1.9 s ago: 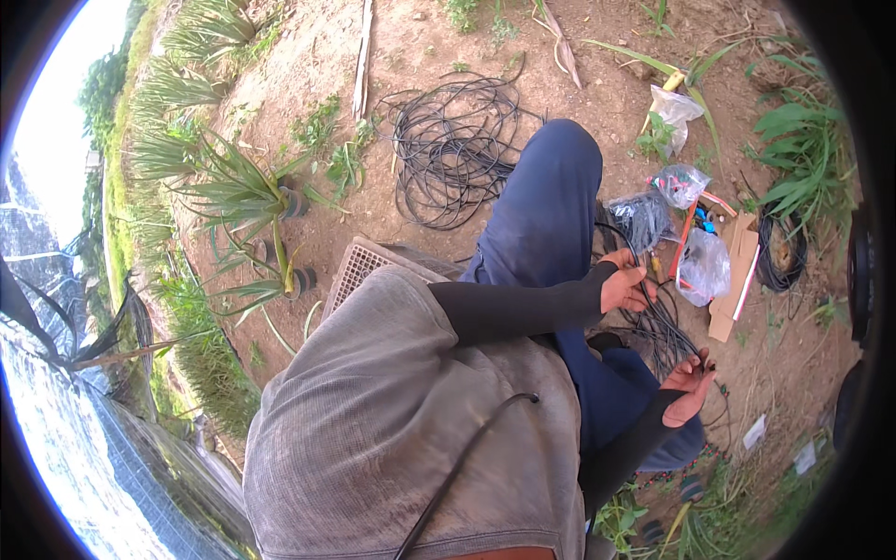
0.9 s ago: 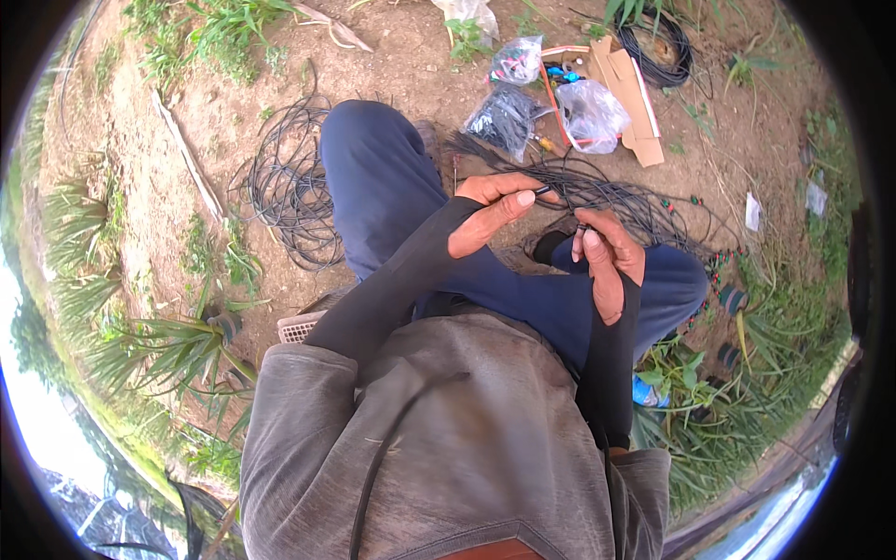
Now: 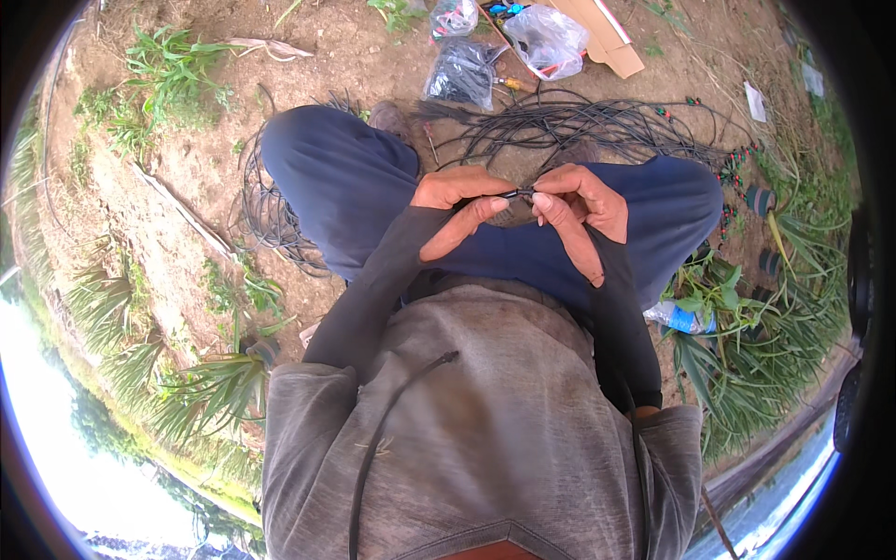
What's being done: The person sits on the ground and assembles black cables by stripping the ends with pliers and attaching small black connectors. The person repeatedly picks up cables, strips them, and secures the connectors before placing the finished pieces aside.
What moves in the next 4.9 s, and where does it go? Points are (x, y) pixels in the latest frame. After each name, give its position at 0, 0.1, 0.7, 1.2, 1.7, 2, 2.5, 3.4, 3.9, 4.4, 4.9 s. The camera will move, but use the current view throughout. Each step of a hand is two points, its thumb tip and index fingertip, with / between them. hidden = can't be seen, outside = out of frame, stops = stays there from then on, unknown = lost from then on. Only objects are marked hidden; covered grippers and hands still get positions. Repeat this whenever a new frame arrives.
thin black cable: (504, 195) (504, 196) (499, 209) (442, 189) (448, 185) (468, 182) (510, 180) (532, 177) (547, 183) (512, 147) (513, 171)
yellow-handled pliers: hidden hidden hidden hidden hidden hidden (651, 200) (622, 198) (759, 210) (541, 203) (541, 212)
small black barbed connector: (525, 193) (524, 195) (517, 210) (513, 226) (510, 229) (515, 220) (449, 133) (500, 120) (565, 113) (521, 142) (519, 168)
left hand: (501, 206)/(512, 194) (500, 204)/(512, 195) (496, 216)/(509, 207) (487, 229)/(501, 217) (482, 239)/(502, 218) (480, 230)/(508, 213) (447, 140)/(445, 139) (496, 122)/(492, 123) (558, 119)/(562, 127) (506, 150)/(513, 165) (505, 172)/(510, 185)
right hand: (537, 200)/(538, 188) (536, 201)/(538, 189) (536, 216)/(537, 213) (526, 232)/(530, 233) (519, 234)/(521, 237) (521, 223)/(522, 228) (682, 226)/(676, 220) (618, 207)/(616, 207) (748, 263)/(743, 194) (550, 252)/(536, 218) (543, 252)/(540, 222)

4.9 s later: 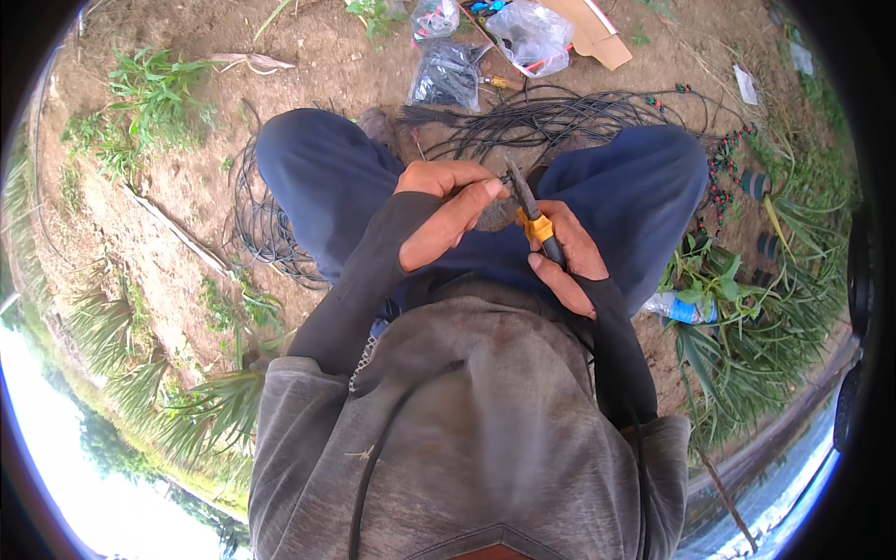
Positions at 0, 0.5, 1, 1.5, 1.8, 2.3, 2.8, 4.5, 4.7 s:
thin black cable: (501, 183) (509, 215) (498, 242) (453, 207) (448, 196) (466, 262) (491, 251) (505, 224) (506, 224)
yellow-handled pliers: (533, 220) (538, 257) (534, 280) (534, 274) (542, 265) (545, 276) (532, 288) (537, 268) (537, 267)
small black barbed connector: (508, 178) (521, 213) (513, 238) (517, 225) (529, 212) (530, 232) (509, 249) (516, 221) (516, 220)
left hand: (493, 185)/(499, 197) (506, 215)/(515, 237) (493, 248)/(497, 255) (489, 238)/(493, 225) (502, 228)/(510, 210) (505, 229)/(514, 256) (491, 258)/(494, 275) (502, 211)/(495, 242) (504, 208)/(497, 238)
right hand: (538, 261)/(533, 231) (523, 298)/(522, 240) (531, 315)/(516, 267) (528, 310)/(519, 271) (534, 307)/(524, 263) (536, 312)/(529, 272) (532, 315)/(518, 275) (533, 302)/(526, 259) (535, 297)/(528, 254)

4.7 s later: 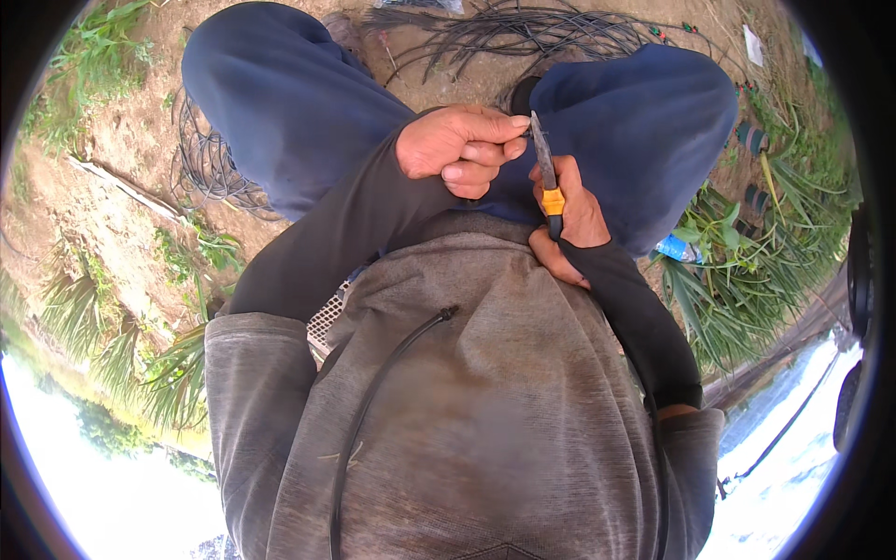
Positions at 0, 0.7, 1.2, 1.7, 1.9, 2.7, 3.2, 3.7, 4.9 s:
thin black cable: (525, 134) (532, 121) (524, 132) (534, 43) (520, 93) (335, 37) (366, 13) hidden hidden
yellow-handled pliers: (550, 190) (554, 177) (550, 196) (573, 169) (557, 127) (659, 31) (447, 47) (493, 55) (493, 55)
small black barbed connector: (532, 132) (543, 117) (534, 128) (544, 41) outside hidden hidden hidden hidden
left hand: (522, 114)/(512, 152) (529, 125)/(531, 139) (520, 144)/(515, 134) (531, 50)/(531, 63) (493, 10)/(528, 44) (72, 140)/(50, 152) outside outside outside
right hand: (546, 226)/(540, 174) (552, 229)/(537, 140) (545, 229)/(534, 167) (549, 187)/(550, 137) (571, 134)/(544, 100) (633, 35)/(644, 11) (431, 70)/(429, 48) (479, 45)/(483, 35) (448, 33)/(455, 31)

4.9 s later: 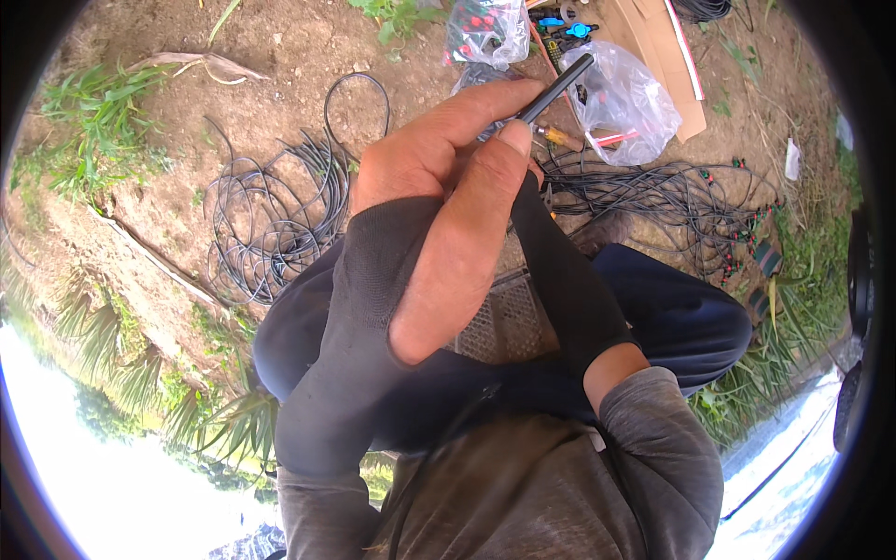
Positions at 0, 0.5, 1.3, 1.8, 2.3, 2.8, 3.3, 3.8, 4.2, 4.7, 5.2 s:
thin black cable: (357, 76) (333, 115) (317, 138) (323, 160) (440, 341) (499, 413) (496, 442) (478, 428) (462, 443) (455, 443) (470, 431)
black connector with side cap: hidden hidden hidden (590, 144) (651, 373) (585, 447) (579, 453) (570, 453) (570, 453) (559, 468) (557, 455)
left hand: (517, 128)/(527, 96) (492, 133)/(527, 108) (523, 122)/(555, 101) (593, 189)/(605, 168) (612, 383)/(616, 355) (562, 445)/(570, 428) (562, 460)/(566, 442) (549, 448)/(560, 445) (532, 446)/(556, 451) (547, 465)/(547, 458) (539, 456)/(538, 453)
right hand: (500, 158)/(506, 153) (529, 181)/(534, 167) (500, 158)/(500, 148) (589, 146)/(597, 145) (661, 379)/(667, 361) (593, 449)/(600, 438) (587, 454)/(593, 445) (576, 455)/(582, 449) (577, 453)/(575, 447) (566, 467)/(572, 473) (560, 454)/(561, 452)

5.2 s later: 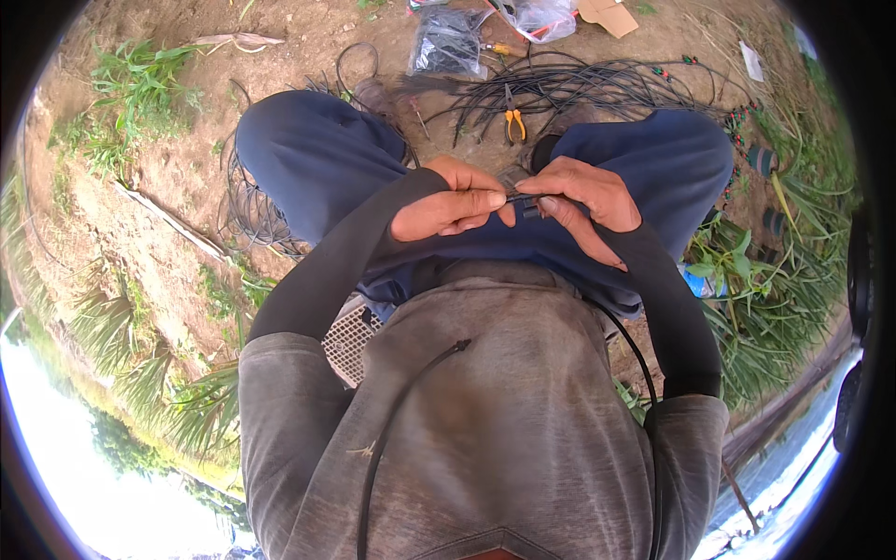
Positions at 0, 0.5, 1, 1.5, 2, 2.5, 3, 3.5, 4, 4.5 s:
thin black cable: (399, 134) (415, 151) (400, 156) (402, 166) (411, 200) (411, 204) (416, 205) (417, 199) (412, 186) (415, 196)
black connector with side cap: (531, 204) (536, 216) (535, 205) (544, 220) (526, 277) (524, 278) (529, 281) (522, 276) (515, 250) (513, 266)
left hand: (503, 199)/(510, 221) (516, 224)/(509, 242) (502, 223)/(502, 214) (500, 239)/(505, 225) (494, 294)/(487, 300) (503, 291)/(494, 284) (511, 284)/(502, 291) (511, 269)/(507, 294) (493, 261)/(491, 257) (502, 279)/(489, 276)
right hand: (538, 211)/(529, 185) (551, 225)/(543, 199) (535, 216)/(544, 206) (540, 235)/(547, 238) (531, 291)/(543, 277) (527, 291)/(553, 286) (528, 291)/(541, 279) (531, 278)/(530, 265) (522, 261)/(531, 254) (521, 277)/(535, 273)

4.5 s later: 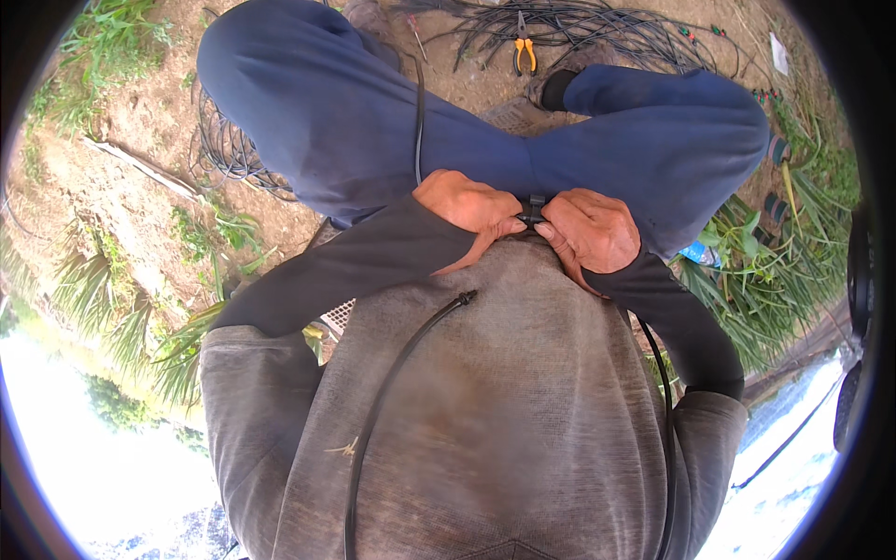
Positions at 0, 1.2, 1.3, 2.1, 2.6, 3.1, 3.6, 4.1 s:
thin black cable: (420, 119) outside outside outside (415, 69) (426, 86) (425, 77) (435, 76)
black connector with side cap: (533, 211) (708, 49) (735, 43) (709, 43) (589, 159) (578, 176) (581, 159) (570, 173)
left hand: (521, 226)/(506, 220) (668, 32)/(665, 58) (706, 25)/(701, 54) (691, 45)/(670, 57) (579, 170)/(552, 188) (560, 182)/(551, 179) (558, 164)/(556, 150) (558, 173)/(552, 170)
right hand: (542, 226)/(559, 223) (751, 40)/(706, 26) (763, 22)/(721, 8) (739, 27)/(701, 23) (602, 168)/(614, 155) (585, 180)/(592, 169) (591, 164)/(591, 166) (577, 179)/(589, 177)

